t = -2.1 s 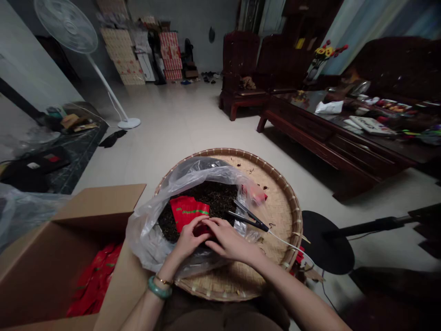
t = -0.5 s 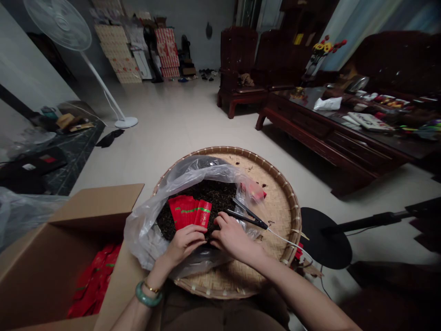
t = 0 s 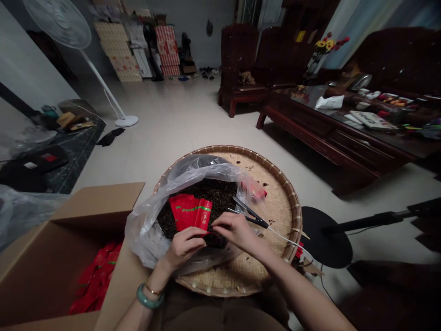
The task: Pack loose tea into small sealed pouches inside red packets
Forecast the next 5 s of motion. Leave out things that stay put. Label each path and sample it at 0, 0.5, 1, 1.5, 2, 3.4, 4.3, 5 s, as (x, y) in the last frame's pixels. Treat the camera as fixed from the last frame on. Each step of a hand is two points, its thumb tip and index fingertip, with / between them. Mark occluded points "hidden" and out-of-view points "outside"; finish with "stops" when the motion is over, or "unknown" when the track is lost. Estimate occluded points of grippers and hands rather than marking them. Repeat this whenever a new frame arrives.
red tea packet: (201, 235) (205, 238) (214, 230) (205, 234) (204, 234) (205, 238) (207, 236) (210, 244)
left hand: (201, 246)/(206, 245) (204, 245)/(208, 242) (221, 247)/(220, 239) (216, 238)/(214, 233) (217, 239)/(214, 234) (218, 245)/(215, 239) (218, 242)/(215, 238) (211, 225)/(213, 232)
right hand: (214, 227)/(211, 229) (213, 244)/(212, 238) (217, 228)/(220, 233) (218, 233)/(219, 233) (217, 235)/(211, 237) (210, 252)/(205, 238) (209, 240)/(210, 236) (211, 223)/(210, 222)

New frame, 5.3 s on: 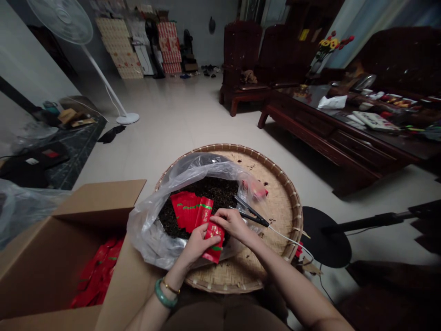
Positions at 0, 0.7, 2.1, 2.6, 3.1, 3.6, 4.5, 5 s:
red tea packet: (214, 243) (214, 248) (212, 237) (211, 240) (213, 236) (214, 241) (126, 229) hidden
black handheld heat sealer: (252, 213) (252, 213) (228, 210) (224, 219) (228, 211) (249, 213) stops
left hand: (221, 235)/(219, 233) (227, 238)/(222, 236) (221, 235)/(218, 233) (222, 235)/(218, 231) (223, 235)/(219, 233) (225, 238)/(220, 236) (126, 250)/(149, 207) (196, 223)/(198, 215)
right hand: (210, 218)/(214, 225) (207, 220)/(214, 225) (221, 216)/(219, 208) (218, 227)/(215, 216) (223, 216)/(221, 210) (214, 218)/(215, 215) (230, 200)/(222, 209) (206, 216)/(206, 200)

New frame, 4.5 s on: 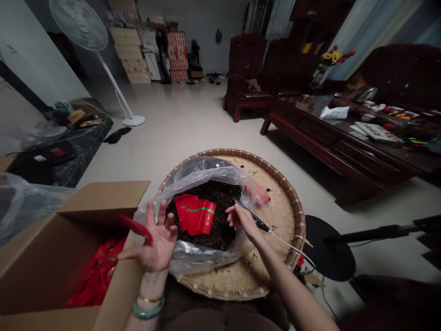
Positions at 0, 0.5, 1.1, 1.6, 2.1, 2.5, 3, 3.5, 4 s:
red tea packet: (206, 217) (205, 220) (208, 220) (206, 213) (207, 209) (206, 208) (203, 220) (210, 231) (212, 233)
left hand: (135, 247)/(156, 207) (200, 226)/(201, 218) (202, 215)/(200, 216) (197, 212)/(196, 214) (201, 211)/(196, 214) (195, 208)/(189, 211) (196, 213)/(197, 211) (212, 225)/(209, 219) (214, 227)/(212, 222)
right hand: (234, 205)/(226, 214) (209, 219)/(209, 204) (212, 210)/(211, 202) (210, 214)/(211, 213) (208, 217)/(213, 202) (209, 219)/(211, 204) (219, 215)/(212, 212) (220, 217)/(215, 204) (222, 218)/(217, 213)

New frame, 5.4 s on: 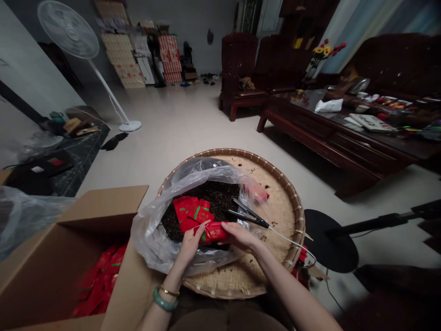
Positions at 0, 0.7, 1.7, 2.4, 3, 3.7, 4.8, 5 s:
red tea packet: (214, 233) (209, 231) (204, 226) (204, 228) (211, 227) stops
handful of loose tea leaves: hidden hidden hidden (226, 224) (232, 209) (218, 217) hidden hidden
left hand: (205, 224)/(211, 222) (213, 234)/(212, 221) (207, 230)/(202, 220) (207, 231)/(203, 220) (214, 232)/(212, 220) stops
right hand: (221, 223)/(211, 229) (228, 210)/(218, 223) (222, 233)/(212, 220) (231, 213)/(223, 215) (237, 199)/(232, 199) (233, 203)/(215, 206) (215, 234)/(212, 227) (215, 230)/(211, 223)

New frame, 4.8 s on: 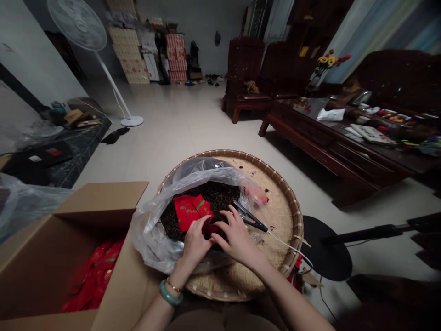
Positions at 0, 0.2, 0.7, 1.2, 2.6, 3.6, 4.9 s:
left hand: (213, 233)/(210, 217) (213, 233)/(210, 217) (207, 229)/(204, 214) (208, 230)/(203, 215) (219, 236)/(217, 232) (221, 245)/(217, 241) (220, 235)/(216, 230)
right hand: (215, 234)/(213, 227) (215, 230)/(212, 223) (218, 235)/(216, 231) (220, 228)/(216, 226) (220, 223)/(218, 229) (216, 218)/(219, 221) (241, 217)/(241, 204)

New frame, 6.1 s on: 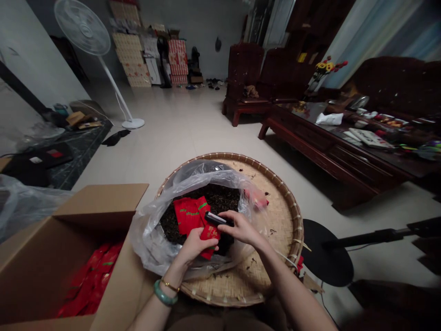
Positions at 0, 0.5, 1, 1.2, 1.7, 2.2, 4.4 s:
red tea packet: (209, 241) (211, 239) (212, 241) (212, 243) (201, 235) hidden hidden
red tea packet: (203, 208) (203, 208) (203, 208) (203, 208) (203, 208) (203, 211) (216, 229)
black handheld heat sealer: (224, 221) (228, 215) (249, 221) stops
left hand: (221, 241)/(216, 237) (220, 241)/(217, 237) (223, 245)/(217, 240) (222, 247)/(216, 243) (202, 240)/(207, 230) (196, 218)/(194, 212) unknown
right hand: (219, 227)/(216, 218) (223, 219)/(220, 213) (216, 218)/(217, 215) (211, 220)/(217, 229) (235, 204)/(225, 214) (208, 220)/(207, 210) (226, 217)/(224, 214)

